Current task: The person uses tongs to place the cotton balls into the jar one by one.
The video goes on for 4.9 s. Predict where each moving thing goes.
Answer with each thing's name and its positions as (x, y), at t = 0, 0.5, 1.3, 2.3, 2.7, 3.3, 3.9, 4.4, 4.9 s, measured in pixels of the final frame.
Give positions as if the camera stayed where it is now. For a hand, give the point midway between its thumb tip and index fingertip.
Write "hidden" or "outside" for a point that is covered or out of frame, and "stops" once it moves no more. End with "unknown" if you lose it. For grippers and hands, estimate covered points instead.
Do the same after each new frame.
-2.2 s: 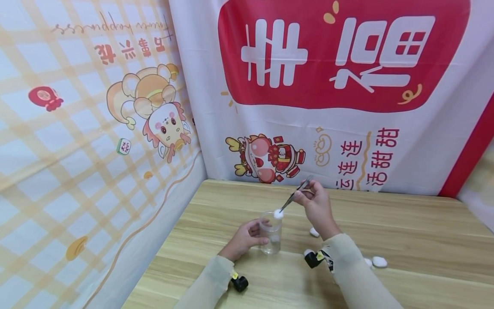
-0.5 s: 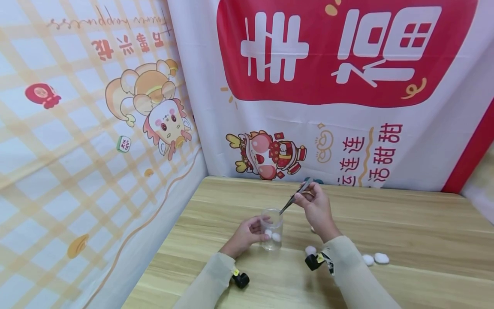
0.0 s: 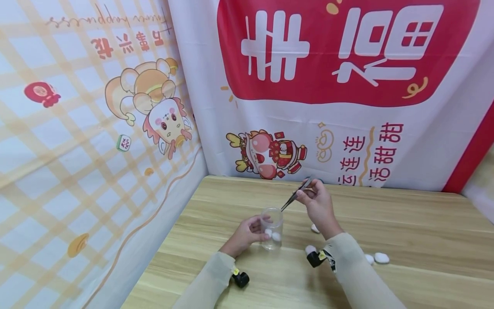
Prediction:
metal tweezers: (296, 195) (302, 196) (308, 197) (317, 200) (319, 202) (322, 204) (325, 206) (327, 208) (327, 211)
right hand: (297, 186) (303, 188) (308, 190) (316, 193) (317, 195) (320, 197) (323, 199) stops

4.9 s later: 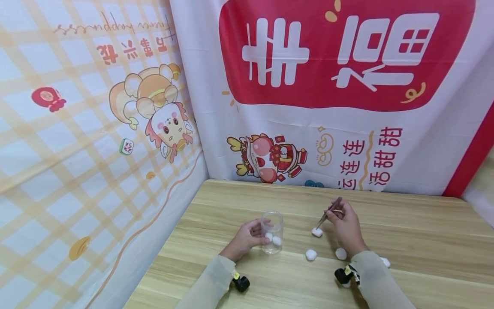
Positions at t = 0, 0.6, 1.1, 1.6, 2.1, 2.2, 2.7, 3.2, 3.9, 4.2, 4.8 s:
metal tweezers: (327, 214) (329, 216) (330, 217) (331, 215) (331, 212) (331, 211) (332, 209) (332, 207) (332, 204) (331, 201) (330, 195)
white cotton ball: (316, 233) (318, 235) (319, 236) (319, 235) (319, 233) (319, 232) (318, 229) (317, 227) (316, 222) (316, 219) (313, 215)
right hand: (326, 205) (326, 209) (327, 210) (329, 208) (330, 205) (330, 204) (330, 202) (330, 200) (331, 195) (331, 193) (328, 188)

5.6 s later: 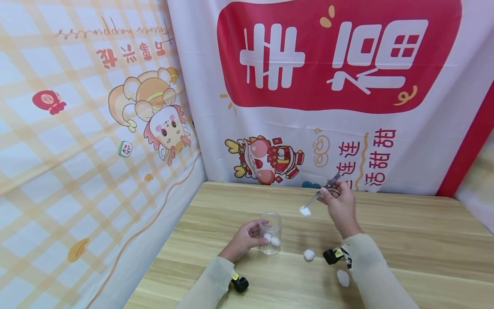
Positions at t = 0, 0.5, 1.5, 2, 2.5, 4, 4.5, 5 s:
metal tweezers: (323, 191) (320, 189) (305, 188) (303, 189) (298, 191) (288, 199) (291, 198) (292, 198)
white cotton ball: (305, 210) (302, 209) (289, 210) (286, 210) (282, 212) (275, 219) stops
right hand: (321, 184) (318, 181) (304, 182) (301, 183) (297, 184) (289, 190) stops

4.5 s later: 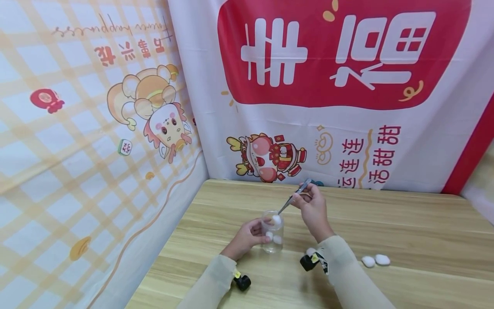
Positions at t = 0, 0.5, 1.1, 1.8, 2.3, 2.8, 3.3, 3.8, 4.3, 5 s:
metal tweezers: (293, 197) (295, 197) (298, 196) (305, 199) (310, 203) (317, 206) (320, 208) (319, 211) (319, 216) (317, 221)
white cotton ball: (276, 220) (276, 220) (276, 234) stops
right hand: (293, 189) (295, 188) (297, 189) (304, 192) (311, 195) (316, 199) (317, 201) (316, 203) (314, 208) (313, 214)

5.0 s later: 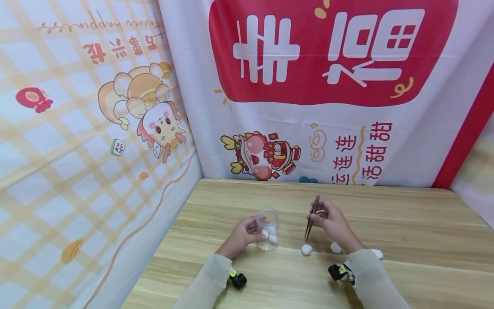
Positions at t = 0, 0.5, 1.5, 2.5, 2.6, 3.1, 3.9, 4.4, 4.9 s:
metal tweezers: (312, 217) (310, 221) (308, 226) (310, 223) (311, 222) (313, 220) (317, 213) (321, 208) (324, 205)
white cotton ball: (306, 250) (306, 250) (307, 252) (306, 250) (306, 249) (306, 245) (304, 235) (305, 229) (305, 223)
right hand: (307, 210) (305, 214) (301, 219) (305, 215) (305, 215) (309, 212) (315, 206) (319, 201) (322, 198)

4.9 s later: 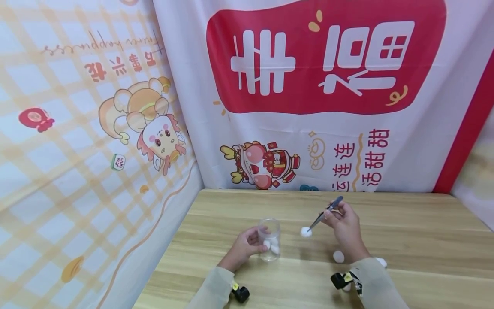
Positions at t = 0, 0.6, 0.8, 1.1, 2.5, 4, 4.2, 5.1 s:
metal tweezers: (325, 213) (327, 210) (327, 209) (325, 208) (316, 206) (302, 205) (301, 205) (295, 210)
white cotton ball: (306, 232) (306, 226) (306, 225) (303, 224) (291, 221) (278, 219) (278, 220) (272, 223)
right hand: (323, 206) (325, 203) (326, 202) (325, 201) (315, 201) (303, 198) (301, 199) (297, 203)

